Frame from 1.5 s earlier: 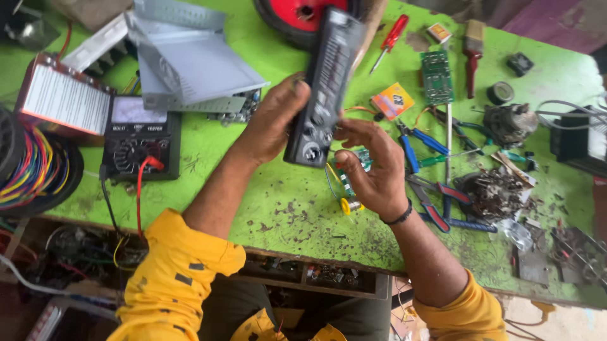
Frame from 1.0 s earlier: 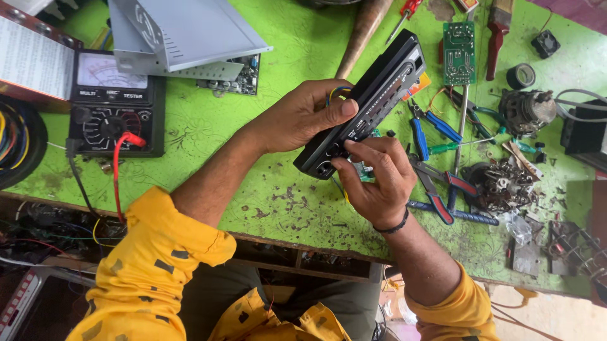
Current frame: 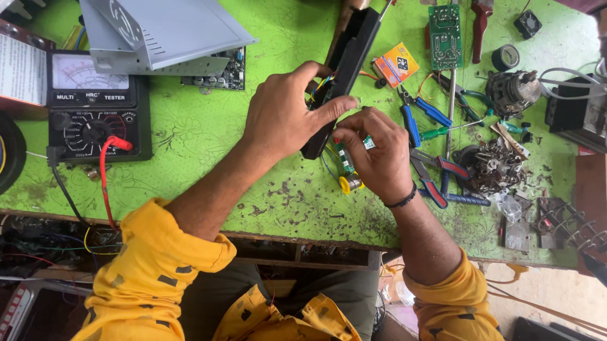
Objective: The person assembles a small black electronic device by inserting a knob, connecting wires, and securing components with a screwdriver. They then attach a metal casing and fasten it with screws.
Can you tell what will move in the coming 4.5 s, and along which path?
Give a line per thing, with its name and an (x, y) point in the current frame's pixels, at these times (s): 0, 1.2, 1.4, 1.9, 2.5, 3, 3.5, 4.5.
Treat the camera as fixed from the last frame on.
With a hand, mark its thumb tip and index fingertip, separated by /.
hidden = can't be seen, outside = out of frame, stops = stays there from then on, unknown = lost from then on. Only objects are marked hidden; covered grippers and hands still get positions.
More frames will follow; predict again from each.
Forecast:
black speaker front panel with wired board: (341, 83) (353, 76) (311, 86) (332, 74) (347, 77) (329, 64) (316, 60) (334, 69)
small black knob: (367, 108) (367, 108) (367, 108) (367, 108) (367, 108) (362, 107) (358, 107) (334, 128)
left hand: (356, 106)/(326, 78) (346, 124)/(338, 73) (323, 99)/(300, 91) (328, 117)/(322, 78) (333, 126)/(331, 82) (325, 103)/(317, 64) (314, 95)/(312, 73) (333, 123)/(336, 69)
right hand: (339, 130)/(345, 128) (332, 138)/(325, 127) (323, 143)/(322, 128) (325, 129)/(319, 140) (323, 129)/(317, 145) (361, 116)/(361, 112) (362, 111)/(365, 104) (343, 132)/(340, 123)

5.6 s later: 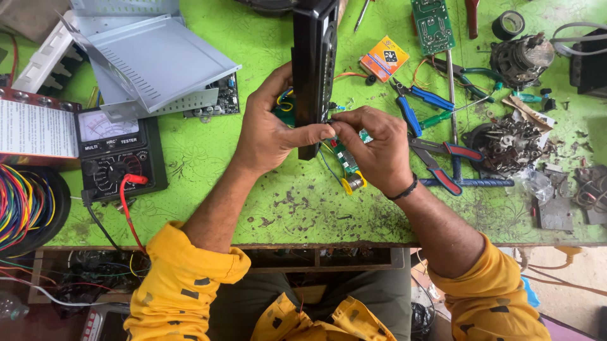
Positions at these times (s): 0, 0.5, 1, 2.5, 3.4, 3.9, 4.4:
black speaker front panel with wired board: (314, 76) (314, 76) (331, 83) (308, 85) (352, 101) (345, 95) (348, 78)
small black knob: (331, 121) hidden hidden (320, 138) (330, 153) (328, 157) hidden
left hand: (334, 135)/(317, 65) (336, 132)/(320, 76) (344, 132)/(320, 68) (311, 110)/(313, 88) (298, 130)/(327, 99) (290, 124)/(340, 111) (319, 130)/(303, 82)
right hand: (337, 127)/(338, 120) (336, 125)/(337, 122) (333, 122)/(330, 128) (348, 132)/(315, 133) (331, 166)/(318, 128) (331, 171)/(319, 132) (332, 130)/(331, 125)

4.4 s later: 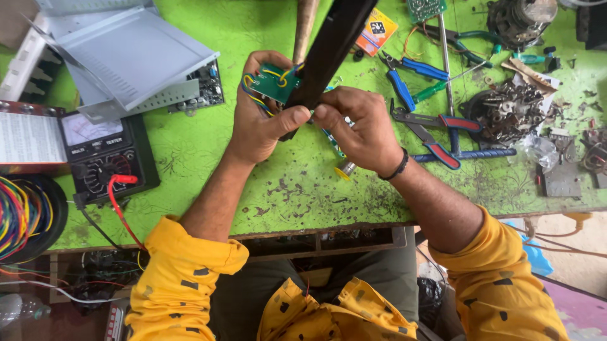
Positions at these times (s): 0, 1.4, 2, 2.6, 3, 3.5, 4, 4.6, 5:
black speaker front panel with wired board: (329, 55) (271, 44) (287, 46) (293, 59) (295, 61) (304, 63) (325, 51) (322, 58) (297, 49)
large black round knob: (358, 55) (359, 53) (318, 99) (322, 101) (321, 102) (318, 100) (327, 100) (314, 100) (305, 101)
small black knob: hidden (286, 69) (304, 80) (311, 82) stops
left hand: (304, 113)/(284, 64) (243, 52)/(273, 43) (254, 62)/(293, 57) (264, 68)/(296, 53) (271, 75)/(289, 43) (294, 88)/(284, 44) (310, 102)/(287, 49) (311, 98)/(286, 54) (285, 71)/(294, 54)
right hand: (319, 112)/(319, 107) (361, 61)/(358, 47) (322, 110)/(319, 89) (325, 113)/(328, 91) (327, 114)/(328, 92) (326, 110)/(324, 91) (331, 107)/(329, 101) (323, 107)/(324, 105) (314, 113)/(313, 99)

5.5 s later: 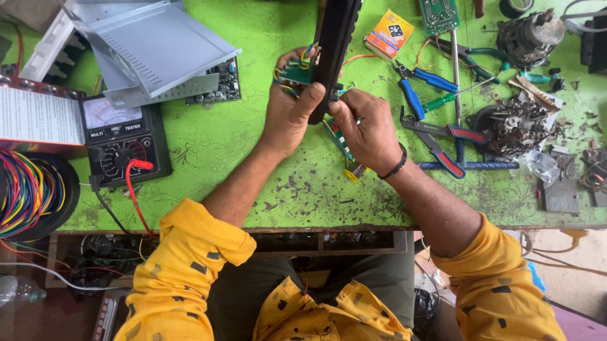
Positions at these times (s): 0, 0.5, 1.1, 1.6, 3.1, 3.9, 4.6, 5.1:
black speaker front panel with wired board: (334, 52) (339, 58) (348, 61) (334, 57) (369, 9) (319, 74) (324, 75) (302, 56)
left hand: (315, 85)/(309, 49) (316, 69)/(319, 58) (332, 88)/(323, 57) (346, 81)/(326, 60) (324, 89)/(325, 77) (266, 41)/(295, 48) (265, 41)/(293, 52) (227, 27)/(258, 24)
right hand: (330, 104)/(340, 112) (326, 111)/(337, 103) (341, 101)/(347, 116) (347, 101)/(349, 93) (417, 46)/(411, 27) (384, 61)/(369, 51) (385, 59)/(369, 56) (466, 23)/(438, 12)

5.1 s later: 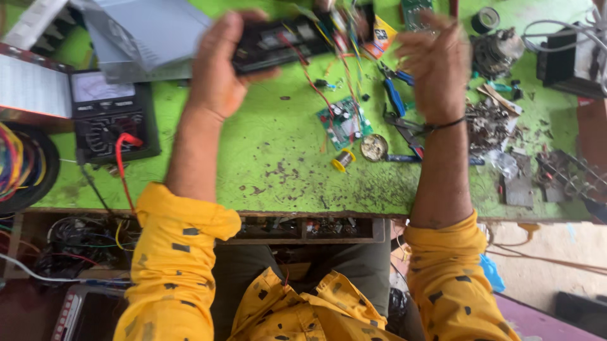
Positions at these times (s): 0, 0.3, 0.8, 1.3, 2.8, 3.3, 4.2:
black speaker front panel with wired board: (302, 40) (245, 75) (265, 133) (254, 144) stops
push switch with blue stem: (324, 84) (324, 84) (328, 73) (334, 88) (263, 151) (274, 157) (275, 160)
small black button cap: (365, 98) (365, 98) hidden hidden (356, 82) (288, 148) hidden
left hand: (227, 12)/(257, 14) (152, 78)/(184, 75) (218, 102)/(223, 101) (272, 126)/(260, 115) (262, 164)/(256, 153) (270, 173)/(267, 163) (272, 173)/(271, 162)
right hand: (443, 31)/(419, 20) (390, 58)/(390, 54) (336, 75)/(340, 61) (340, 90)/(335, 67) (353, 89)/(354, 78) (291, 156)/(285, 143) (288, 162)/(283, 149)

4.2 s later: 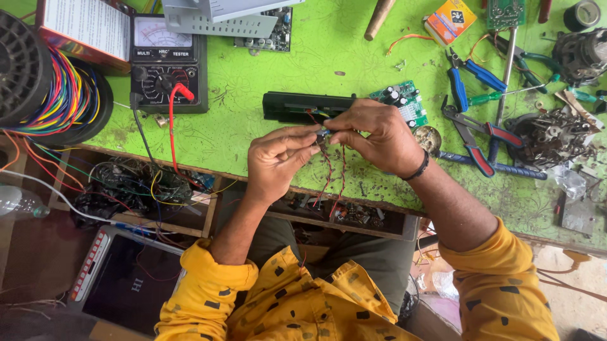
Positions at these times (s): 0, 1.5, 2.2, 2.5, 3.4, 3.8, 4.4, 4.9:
black speaker front panel with wired board: (311, 108) (301, 95) (305, 84) (307, 85) (306, 86) (307, 85) (308, 98) (299, 99)
push switch with blue stem: (322, 136) (288, 102) (280, 108) (282, 108) (280, 105) (278, 103) (279, 95) (283, 94)
left hand: (312, 150)/(313, 138) (273, 108)/(284, 80) (278, 123)/(284, 85) (280, 121)/(284, 84) (288, 120)/(289, 90) (285, 117)/(288, 90) (283, 107)/(289, 87) (286, 105)/(294, 84)
right hand: (332, 141)/(329, 127) (297, 113)/(298, 100) (289, 120)/(291, 110) (290, 118)/(292, 107) (290, 119)/(290, 108) (287, 117)/(289, 104) (437, 49)/(440, 54) (422, 63)/(415, 57)

